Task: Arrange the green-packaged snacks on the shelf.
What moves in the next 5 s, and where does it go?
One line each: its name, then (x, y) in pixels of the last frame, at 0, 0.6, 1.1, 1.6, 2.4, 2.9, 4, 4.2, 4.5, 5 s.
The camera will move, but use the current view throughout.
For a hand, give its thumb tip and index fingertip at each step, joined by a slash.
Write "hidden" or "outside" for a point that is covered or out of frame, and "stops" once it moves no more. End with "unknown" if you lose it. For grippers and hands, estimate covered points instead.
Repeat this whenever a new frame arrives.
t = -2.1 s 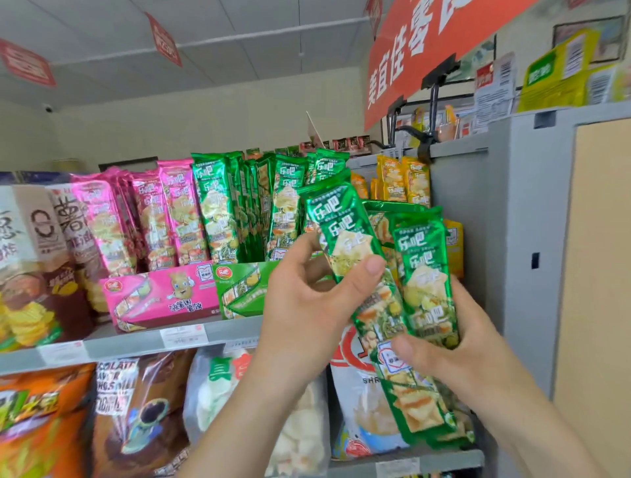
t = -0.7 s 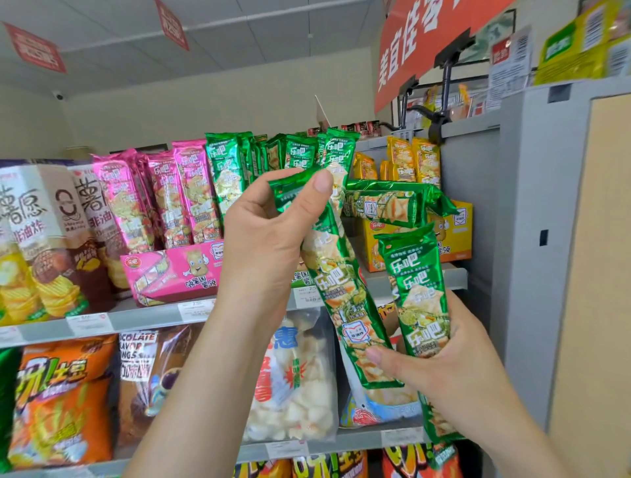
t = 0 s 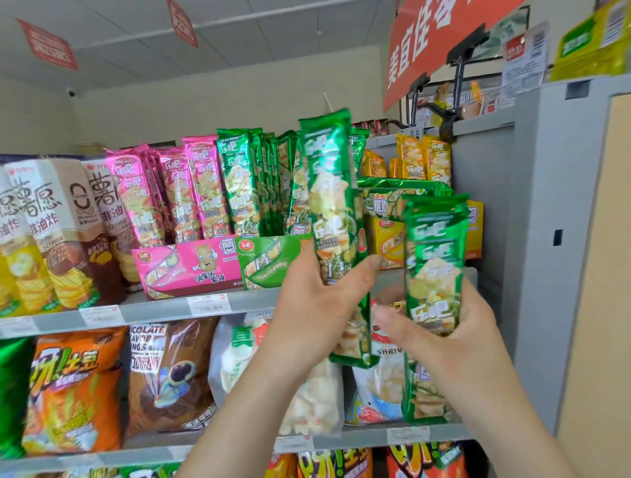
green snack packet: (336, 237) (380, 233) (336, 239) (292, 244) (255, 256) (248, 232) (269, 118) (285, 162) (300, 201) (304, 188)
green snack packet: (434, 306) (462, 223) (418, 226) (429, 236) (397, 298) (378, 324) (374, 252) (367, 250) (356, 248) (348, 285)
left hand: (381, 258)/(363, 252) (403, 348)/(367, 257) (292, 310)/(296, 249) (187, 263)/(230, 258) (230, 205)/(176, 208) (304, 228)/(238, 199) (275, 80)/(262, 12) (288, 134)/(280, 76) (298, 174)/(306, 115) (318, 181)/(321, 167)
right hand: (372, 319)/(394, 272) (386, 231)/(425, 201) (364, 216)/(386, 188) (367, 226)/(405, 192) (335, 302)/(359, 279) (307, 328)/(332, 297) (322, 252)/(342, 216) unknown

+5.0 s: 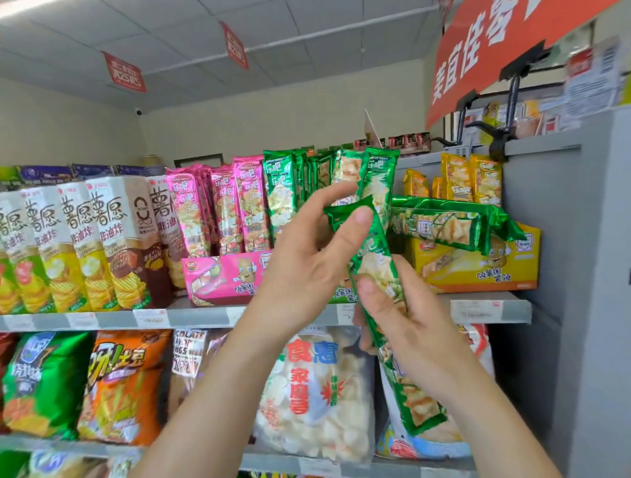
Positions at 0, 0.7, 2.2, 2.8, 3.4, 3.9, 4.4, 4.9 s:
green snack packet: (386, 313) (329, 288) (385, 302) (393, 372) (346, 319) (339, 283) (422, 229) (391, 130)
left hand: (360, 206)/(363, 191) (211, 258)/(229, 243) (308, 358)/(329, 336) (417, 286)/(412, 279) (310, 205)/(296, 209) (281, 166)/(281, 176) (309, 267)/(306, 237) (355, 234)/(340, 229)
right hand: (360, 281)/(350, 255) (423, 305)/(407, 268) (418, 234)/(428, 183) (350, 333)/(407, 185) (371, 369)/(346, 339) (373, 354)/(365, 328) (514, 168)/(478, 182) (384, 136)/(411, 53)

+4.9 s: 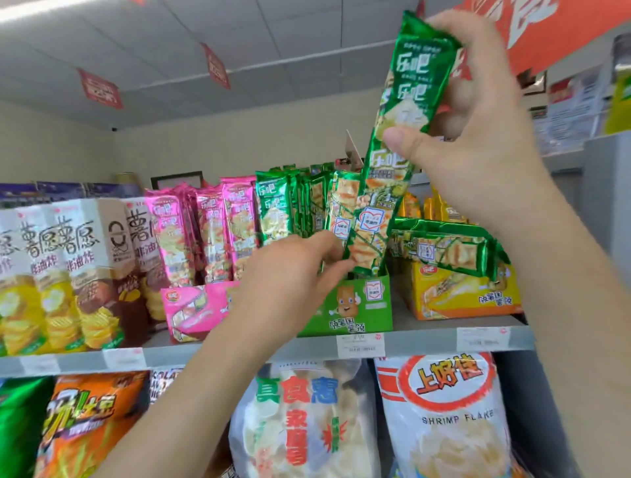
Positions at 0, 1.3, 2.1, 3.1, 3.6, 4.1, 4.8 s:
green snack packet: (394, 153) (374, 230) (372, 226) (385, 229) stops
left hand: (358, 260)/(340, 254) (364, 162)/(351, 169) (381, 176)/(380, 167) (325, 191)/(338, 179) (331, 189)/(346, 177) (339, 199)/(349, 178) (317, 80)/(319, 35)
right hand: (390, 159)/(423, 75) (361, 217)/(375, 164) (354, 206)/(359, 135) (322, 194)/(328, 196) (333, 189)/(334, 172) (336, 191)/(346, 188) (328, 190)/(336, 172)

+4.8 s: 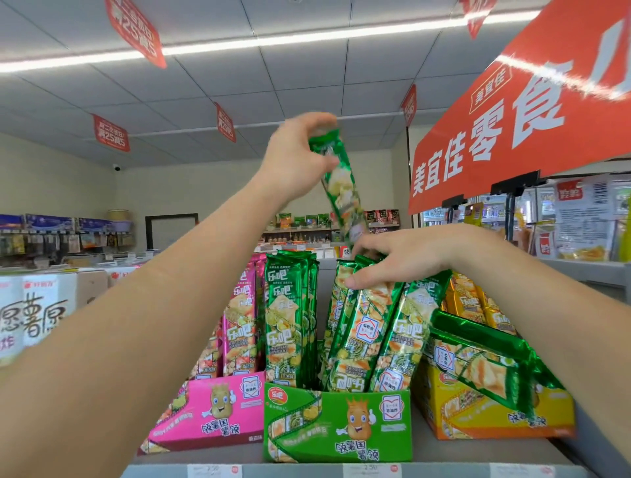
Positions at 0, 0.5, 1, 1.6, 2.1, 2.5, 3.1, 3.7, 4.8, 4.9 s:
green snack packet: (343, 192) (318, 151) (327, 277) (336, 384) (377, 407) (330, 464) (302, 456) (423, 430) (380, 295) (363, 305)
left hand: (332, 164)/(336, 124) (246, 157)/(231, 135) (219, 267)/(238, 266) (257, 436)/(248, 387) outside/(334, 446) outside/(362, 439) (180, 397)/(171, 351) outside/(316, 452) (344, 277)/(324, 267) (339, 279)/(330, 267)
right hand: (339, 279)/(345, 251) (394, 148)/(382, 179) (440, 248)/(429, 222) (444, 350)/(444, 299) (423, 395)/(423, 307) (343, 469)/(318, 411) outside/(407, 444) (539, 354)/(521, 315) (371, 240)/(392, 199) (347, 259)/(363, 224)

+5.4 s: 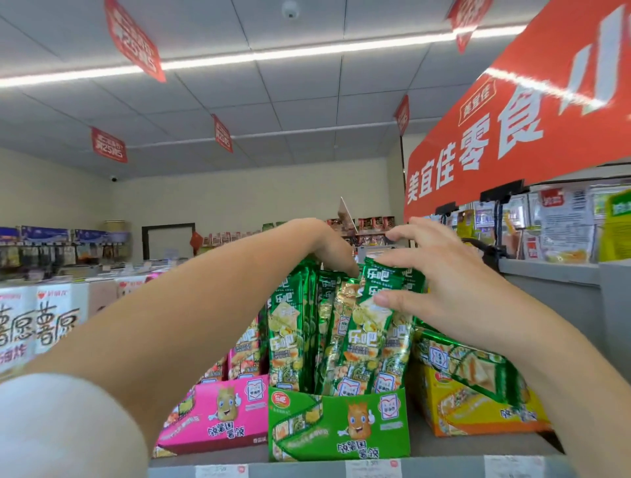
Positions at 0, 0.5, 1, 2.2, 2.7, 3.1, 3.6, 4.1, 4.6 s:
green snack packet: (363, 335) (350, 325) (340, 331) (349, 328) (349, 328) hidden hidden hidden hidden
green snack packet: (456, 360) (456, 360) (456, 360) (450, 361) (489, 234) (399, 271) (357, 312) (347, 329) (354, 338)
green snack packet: (490, 345) (490, 345) (490, 345) (490, 345) (490, 345) (490, 345) (490, 345) (490, 345) (473, 273)
left hand: (351, 272)/(345, 262) (349, 255)/(357, 254) (360, 319)/(364, 257) (363, 320)/(385, 249) (393, 298)/(382, 253) (363, 251)/(373, 232) (363, 340)/(345, 262) (373, 322)/(363, 247) (384, 285)/(373, 247)
right hand: (369, 291)/(361, 251) (348, 289)/(347, 245) (363, 309)/(353, 254) (435, 416)/(429, 332) (506, 152)/(522, 159) (417, 207)/(426, 188) (355, 270)/(344, 230) (432, 330)/(431, 260) (489, 218)/(495, 218)

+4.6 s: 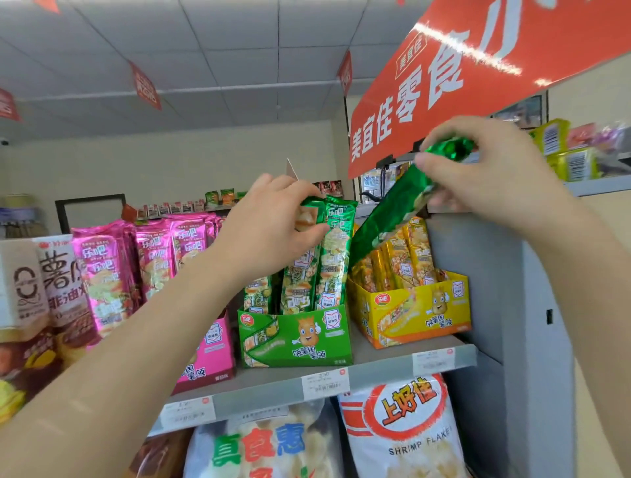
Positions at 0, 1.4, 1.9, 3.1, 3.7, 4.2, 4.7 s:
green snack packet: (402, 202) (319, 211) (316, 215) (331, 241) (344, 242) (332, 241) (334, 249)
green display box of snack packets: (295, 337) (295, 337) (301, 335) (302, 336) (310, 340) (269, 339) (277, 344)
left hand: (328, 222)/(318, 190) (337, 217)/(311, 116) (336, 215)/(300, 136) (260, 269)/(250, 265) (306, 329)/(304, 305) (324, 325)/(338, 326) (258, 336)/(263, 313)
right hand: (416, 154)/(421, 154) (330, 160)/(346, 138) (333, 319)/(327, 303) (303, 296)/(335, 307) (341, 281)/(346, 266) (335, 276)/(344, 259) (300, 304)/(326, 265)

